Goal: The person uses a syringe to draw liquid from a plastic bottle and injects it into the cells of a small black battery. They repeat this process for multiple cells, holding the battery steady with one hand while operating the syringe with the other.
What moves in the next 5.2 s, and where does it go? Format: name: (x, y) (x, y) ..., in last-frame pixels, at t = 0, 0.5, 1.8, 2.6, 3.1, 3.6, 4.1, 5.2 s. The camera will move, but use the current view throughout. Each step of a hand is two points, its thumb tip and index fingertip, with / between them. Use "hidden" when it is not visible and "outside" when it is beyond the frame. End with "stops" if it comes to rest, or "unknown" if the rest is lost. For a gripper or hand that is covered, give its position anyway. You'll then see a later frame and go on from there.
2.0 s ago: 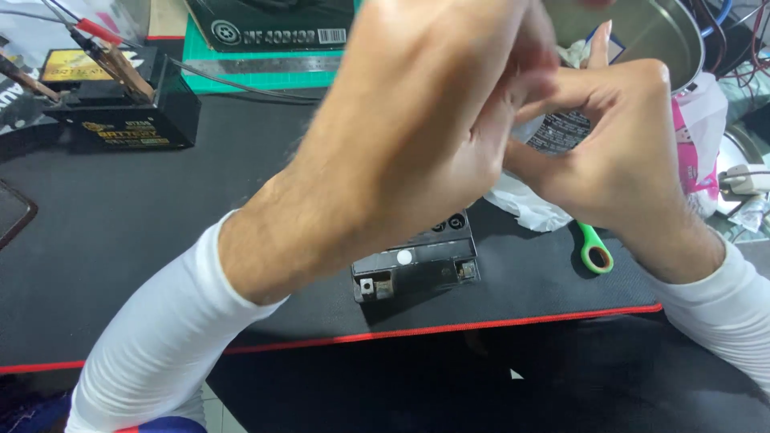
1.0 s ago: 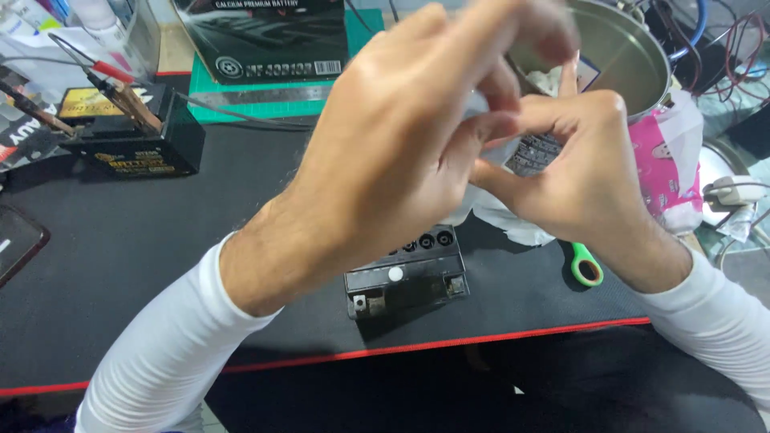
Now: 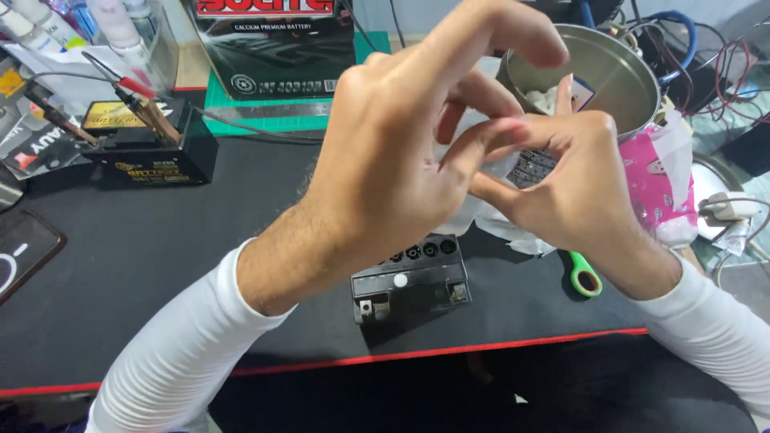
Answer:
clear plastic syringe: hidden (519, 124) (524, 127) (526, 120) (522, 106) (609, 68) (529, 152) (428, 201)
left hand: (502, 132)/(540, 79) (503, 121)/(523, 134) (500, 130)/(523, 141) (531, 129)/(536, 126) (541, 126)/(542, 101) (392, 200)/(390, 134) (392, 338)/(366, 253) (389, 330)/(362, 255)
right hand: (453, 163)/(487, 176) (460, 162)/(494, 172) (470, 165)/(489, 176) (468, 163)/(476, 167) (461, 160)/(493, 125) (607, 65)/(615, 72) (503, 157)/(522, 163) (423, 211)/(446, 148)

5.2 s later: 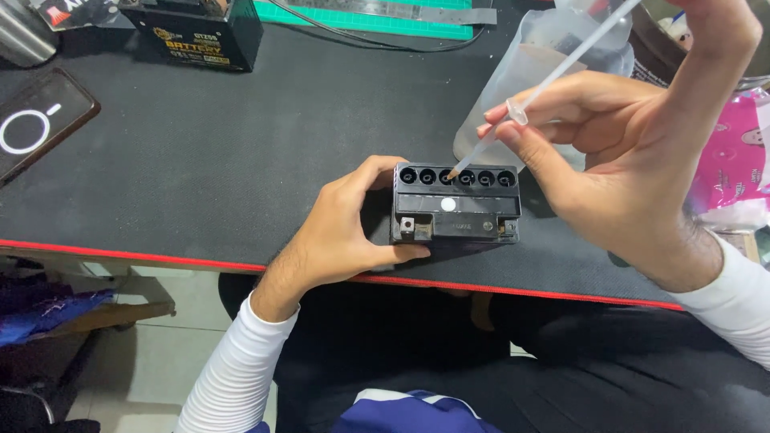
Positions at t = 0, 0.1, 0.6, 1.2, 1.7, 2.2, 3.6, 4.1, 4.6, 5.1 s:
clear plastic syringe: (520, 108) (518, 113) (516, 113) (516, 111) (513, 113) (508, 119) (491, 140) (758, 27) (646, 44) (627, 61)
left hand: (428, 253)/(412, 172) (427, 255)/(413, 172) (427, 255)/(412, 171) (427, 254)/(412, 172) (427, 255)/(413, 171) (427, 255)/(413, 171) (430, 260)/(415, 172) (492, 146)/(500, 74) (685, 54)/(660, 27) (609, 72)/(594, 62)
right hand: (506, 123)/(570, 35) (496, 134)/(550, 67) (489, 137)/(559, 60) (481, 133)/(602, 20) (483, 129)/(583, 35) (487, 124)/(566, 70) (492, 117)/(524, 115) outside (613, 49)/(722, 19) (593, 61)/(645, 5)

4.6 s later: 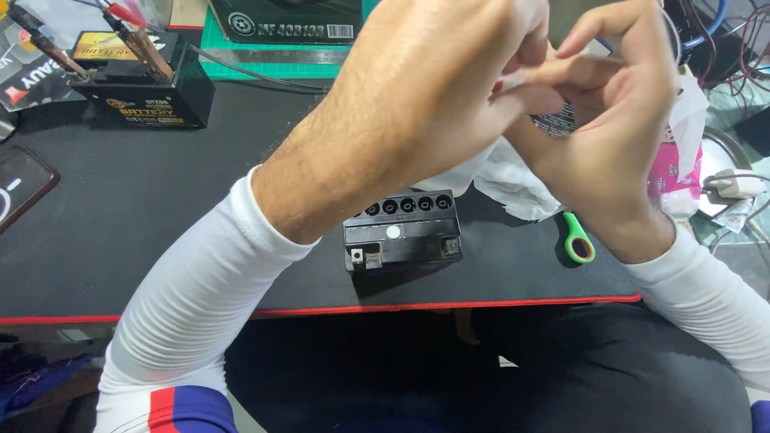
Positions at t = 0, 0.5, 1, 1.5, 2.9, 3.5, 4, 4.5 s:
left hand: (540, 88)/(509, 71) (496, 103)/(482, 97) (457, 100)/(475, 104) (452, 113)/(470, 118) (446, 109)/(461, 116) (486, 98)/(470, 96) (512, 104)/(486, 90) (501, 71)/(491, 74)
right hand: (492, 86)/(561, 58) (478, 97)/(504, 51) (471, 111)/(480, 92) (461, 119)/(475, 110) (469, 109)/(474, 115) (471, 109)/(481, 108) (493, 110)/(516, 141) (489, 110)/(483, 123)

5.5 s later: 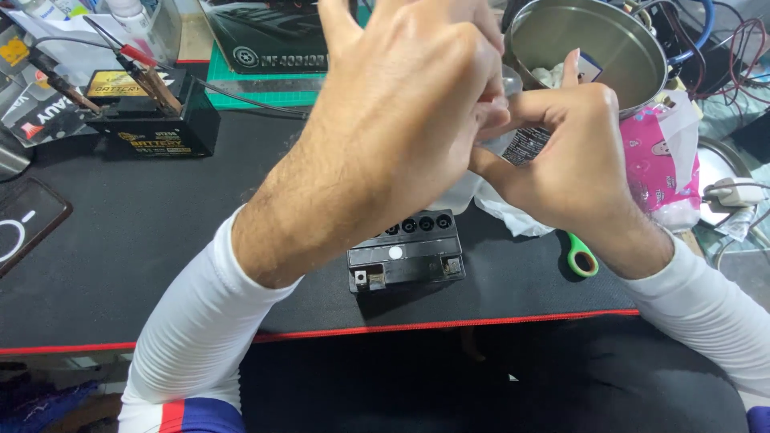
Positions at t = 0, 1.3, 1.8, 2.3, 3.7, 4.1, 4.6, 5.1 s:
clear plastic syringe: hidden hidden hidden hidden (581, 40) (649, 31) (559, 135) (508, 152)
left hand: (500, 101)/(478, 119) (514, 101)/(511, 103) (515, 86)/(512, 83) (489, 87)/(502, 96) outside/(413, 1) (352, 163)/(349, 123) (350, 160)/(355, 154) (329, 294)/(411, 208)
right hand: (465, 142)/(477, 142) (480, 135)/(492, 140) (482, 140)/(481, 133) (462, 138)/(476, 135) (560, 50)/outside (633, 51)/(690, 13) (538, 144)/(544, 140) (490, 156)/(501, 165)

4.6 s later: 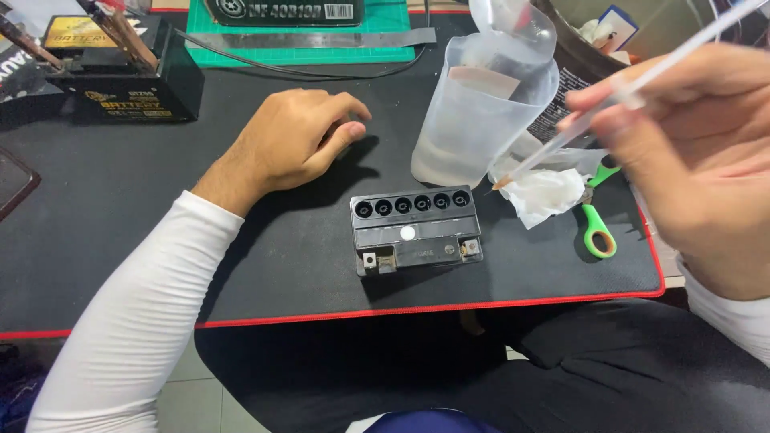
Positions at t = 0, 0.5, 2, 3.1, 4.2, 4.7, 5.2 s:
clear plastic syringe: (623, 96) (554, 117) (521, 129) (519, 129) (502, 153) (495, 160) (705, 24)
left hand: (357, 123)/(361, 117) (339, 280)/(428, 182) (359, 294)/(444, 188) (359, 291)/(443, 185) (359, 289)/(444, 186) (358, 289)/(441, 184) (360, 190)/(400, 116)
right hand: (595, 107)/(602, 102) (531, 122)/(545, 132) (493, 159)/(625, 20) (483, 163)/(586, 60) (489, 156)/(544, 130) (488, 150)/(533, 135) (691, 27)/(697, 18)

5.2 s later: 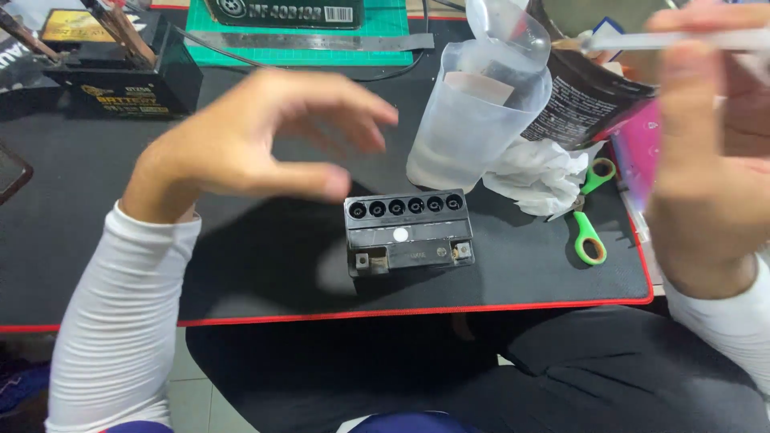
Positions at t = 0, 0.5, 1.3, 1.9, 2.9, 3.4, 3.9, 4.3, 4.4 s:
clear plastic syringe: (680, 41) (536, 64) (518, 83) hidden hidden hidden hidden hidden hidden
left hand: (351, 192)/(392, 122) (548, 89)/(525, 69) (516, 91)/(519, 84) (512, 106)/(504, 101) (516, 113)/(521, 108) (559, 88)/(558, 89) (547, 90)/(566, 86) (519, 102)/(544, 103) (558, 66)/(564, 66)
right hand: (667, 43)/(672, 35) (505, 76)/(559, 22) (501, 93)/(528, 30) (501, 111)/(495, 97) (494, 121)/(498, 124) (491, 123)/(520, 139) (483, 118)/(516, 135) (486, 119)/(510, 125) (491, 120)/(503, 122)

